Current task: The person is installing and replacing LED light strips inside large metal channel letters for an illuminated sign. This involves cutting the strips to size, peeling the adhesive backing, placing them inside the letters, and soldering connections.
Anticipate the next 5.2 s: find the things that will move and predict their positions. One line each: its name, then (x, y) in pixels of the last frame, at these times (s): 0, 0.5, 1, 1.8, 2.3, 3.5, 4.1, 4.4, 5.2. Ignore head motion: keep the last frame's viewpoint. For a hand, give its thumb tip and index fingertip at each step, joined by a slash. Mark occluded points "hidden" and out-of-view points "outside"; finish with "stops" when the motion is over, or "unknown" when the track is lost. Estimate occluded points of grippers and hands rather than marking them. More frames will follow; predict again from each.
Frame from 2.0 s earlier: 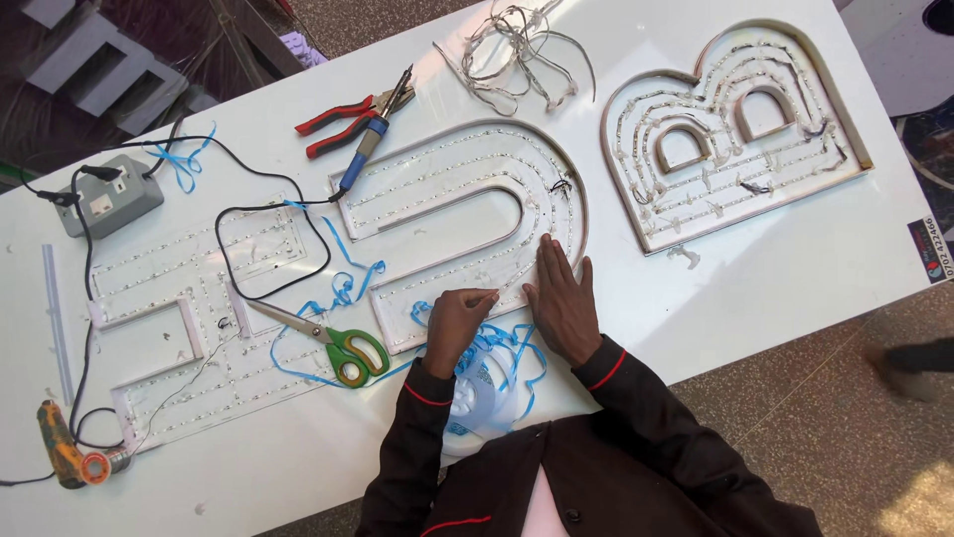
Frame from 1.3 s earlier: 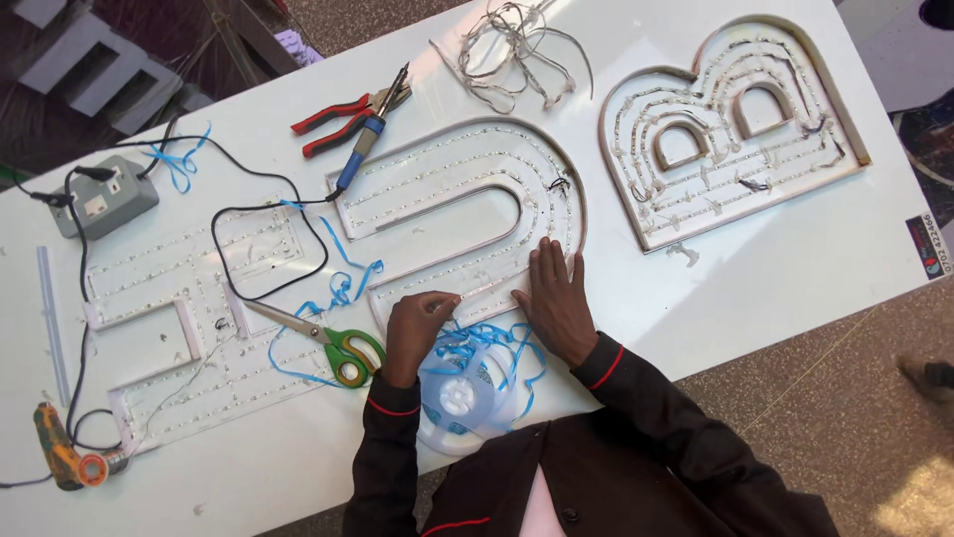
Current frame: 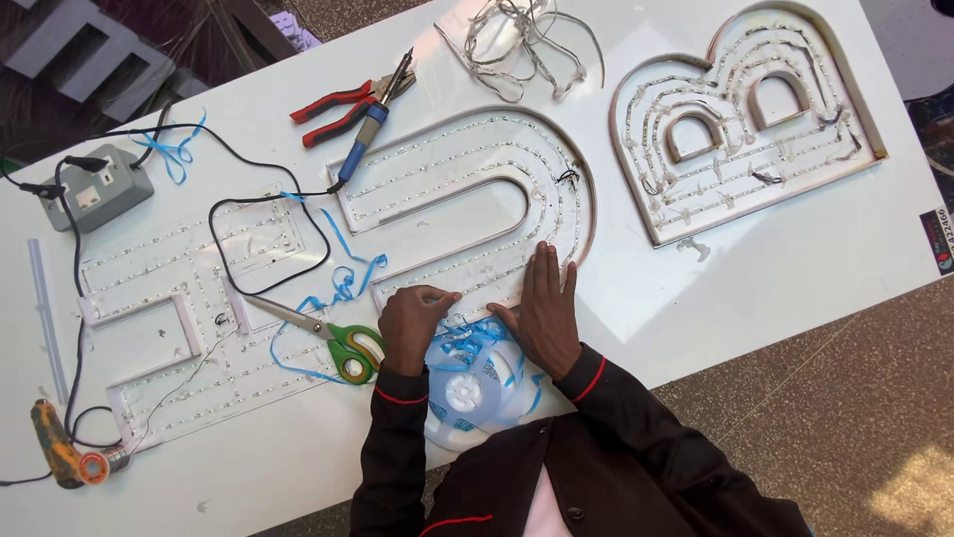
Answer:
white LED strip length: (474, 289) (474, 286) (457, 291) (451, 301) (433, 300) (409, 313) (404, 315) (390, 318) (382, 324)
tangled blue adhesive backing ribbon: (474, 337) (474, 337) (474, 337) (474, 337) (474, 337) (474, 337) (474, 337) (474, 337) (329, 375)
left hand: (453, 292)/(448, 297) (451, 291)/(446, 293) (429, 298)/(427, 300) (420, 304)/(408, 288) (402, 312)/(427, 313) (384, 324)/(385, 318) (384, 324)/(385, 320) (383, 326)/(383, 318) (222, 378)/(227, 374)
right hand: (485, 305)/(530, 258) (471, 313)/(515, 265) (456, 330)/(496, 274) (445, 343)/(483, 280) (447, 334)/(480, 281) (439, 342)/(460, 288) (419, 351)/(432, 306) (395, 364)/(400, 318) (400, 330)/(395, 320)

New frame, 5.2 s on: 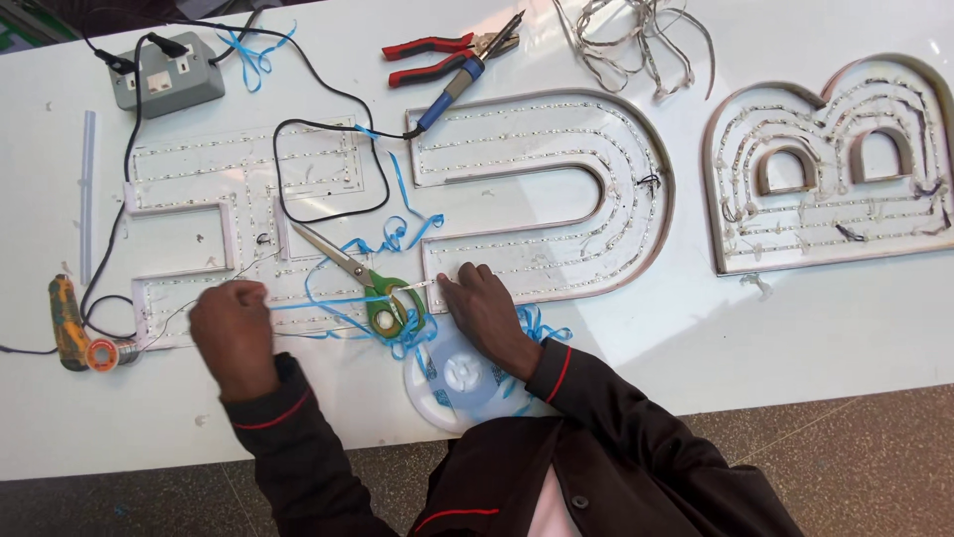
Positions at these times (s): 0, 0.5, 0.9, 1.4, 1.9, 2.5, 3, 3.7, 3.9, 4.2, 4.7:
green-handled scissors: (370, 280) (370, 280) (370, 280) (370, 280) (370, 280) (370, 280) (370, 280) (357, 289) (378, 309) (414, 324) (525, 373)
white LED strip length: (426, 282) (426, 283) (421, 279) (422, 281) (427, 291) (413, 292) (403, 294) (402, 288) stops
tangled blue adhesive backing ribbon: (380, 316) (354, 321) (346, 323) (361, 310) (449, 352) stops
left hand: (257, 296)/(262, 293) (426, 305)/(396, 295) (419, 297)/(405, 277) (358, 326)/(382, 332) (430, 296)/(421, 295) (381, 309)/(387, 304) (358, 302)/(366, 294) (371, 290)/(372, 289) (370, 297)/(372, 293) (381, 302)/(383, 301) (378, 301)/(377, 296)
right hand: (445, 292)/(441, 281) (440, 286)/(441, 284) (436, 285)/(437, 280) (440, 284)/(440, 277) (441, 284)/(439, 276) (437, 285)/(436, 279) (417, 315)/(416, 309) (386, 322)/(394, 299) (399, 341)/(414, 303) (436, 348)/(455, 321) (564, 381)/(565, 379)

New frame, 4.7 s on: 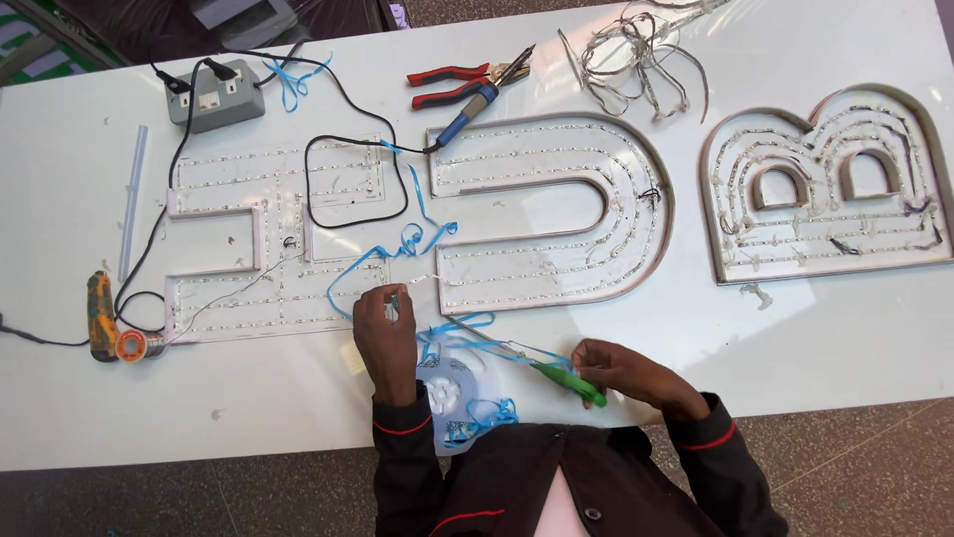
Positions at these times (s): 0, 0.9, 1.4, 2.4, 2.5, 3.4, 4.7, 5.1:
green-handled scissors: (537, 365) (558, 356) (514, 364) (516, 362) (511, 369) (467, 347) stops
left hand: (401, 290)/(399, 287) (402, 283)/(402, 297) (399, 289)/(393, 274) (412, 299)/(417, 308) (404, 292)/(411, 299) stops
right hand: (574, 375)/(575, 375) (608, 365)/(551, 374) (544, 390)/(517, 401) (545, 380)/(509, 374) (541, 388)/(510, 381) (484, 361)/(462, 360) stops

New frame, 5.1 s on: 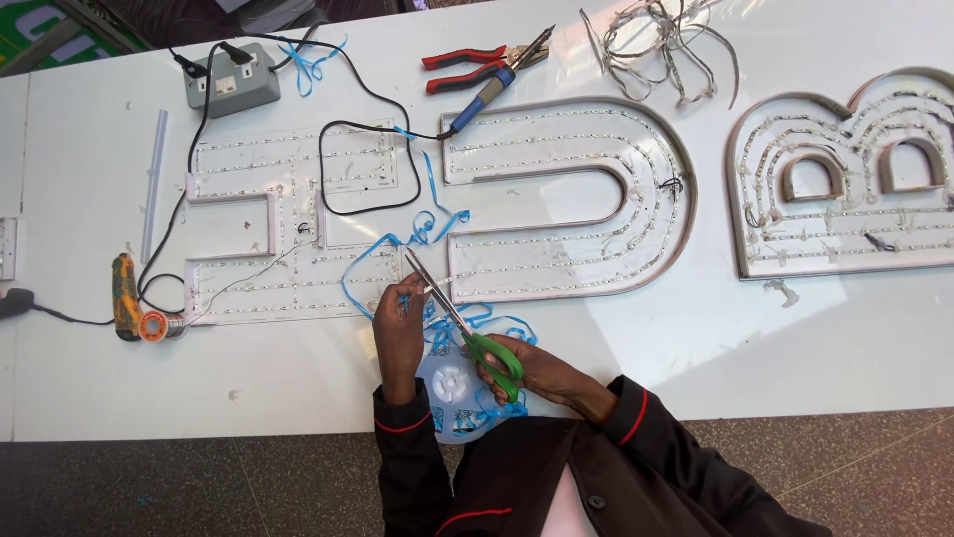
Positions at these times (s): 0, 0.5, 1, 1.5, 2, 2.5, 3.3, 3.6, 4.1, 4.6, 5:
green-handled scissors: (471, 339) (475, 339) (520, 341) (517, 351) (505, 344) (518, 354) stops
white LED strip length: (441, 283) (444, 281) (454, 275) (454, 275) (454, 275) (443, 274) (452, 264) (452, 263) (462, 254) stops
left hand: (417, 292)/(420, 292) (421, 288)/(424, 290) (378, 287)/(375, 275) (396, 283)/(387, 282) (390, 283)/(378, 277) (431, 283)/(430, 286) (503, 309)/(478, 275) stops
right hand: (484, 354)/(467, 355) (484, 361)/(472, 355) (535, 378)/(531, 342) (537, 389)/(522, 349) (503, 346)/(493, 334) (439, 277)/(440, 271) (449, 270)/(447, 267) (447, 266)/(448, 264) (454, 253)/(455, 251) stops

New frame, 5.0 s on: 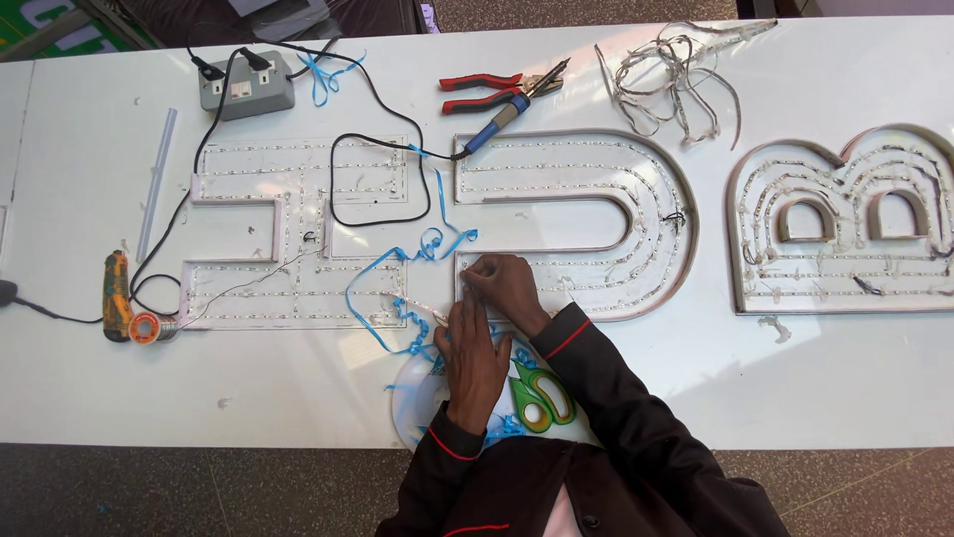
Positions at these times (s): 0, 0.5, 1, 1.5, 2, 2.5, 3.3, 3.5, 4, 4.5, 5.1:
green-handled scissors: (522, 376) (522, 376) (522, 376) (522, 376) (522, 376) (522, 376) (522, 376) (522, 376) (521, 373) (527, 378) (543, 343)
translucent plastic LED strip reel: (435, 400) (435, 400) (435, 400) (435, 400) (435, 400) (435, 400) (435, 400) (435, 400) (435, 400) (435, 400) (515, 437)
left hand: (510, 334)/(481, 296) (516, 333)/(481, 295) (514, 331)/(481, 297) (512, 332)/(473, 293) (515, 332)/(475, 291) (504, 340)/(456, 293) (465, 326)/(466, 303) (473, 335)/(476, 314) (424, 331)/(417, 325) (451, 345)/(445, 355) (436, 320)/(442, 312)
right hand: (466, 273)/(468, 276) (465, 277)/(468, 277) (467, 272)/(472, 272) (469, 255)/(484, 271) (487, 282)/(470, 272) (500, 304)/(477, 285) (503, 339)/(496, 326) (495, 338)/(491, 323) (531, 405)/(542, 371) (542, 398)/(552, 377) (509, 415)/(527, 415)

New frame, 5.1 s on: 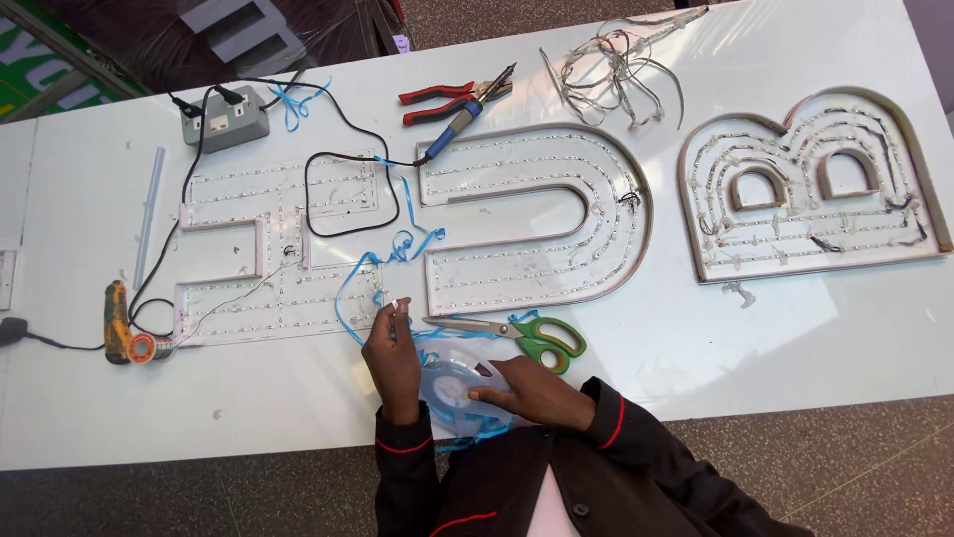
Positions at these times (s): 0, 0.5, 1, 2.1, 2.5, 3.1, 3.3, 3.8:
translucent plastic LED strip reel: (452, 391) (628, 290) (729, 300) (818, 317) (834, 318) (836, 311) (867, 332) (786, 337)
tangled blue adhesive backing ribbon: (455, 331) (455, 331) (455, 331) (455, 331) (562, 284) (566, 280) (596, 278) (816, 283)
left hand: (398, 307)/(406, 301) (364, 299)/(363, 302) (396, 288)/(383, 281) (606, 220)/(622, 213) (558, 174)/(563, 172) (782, 273)/(778, 268) (768, 198)/(765, 196) outside
right hand: (469, 387)/(490, 389) (648, 307)/(633, 297) (748, 317)/(726, 311) (848, 284)/(831, 291) (846, 275)/(831, 292) (869, 296)/(861, 302) (886, 312)/(881, 318) (820, 307)/(816, 228)

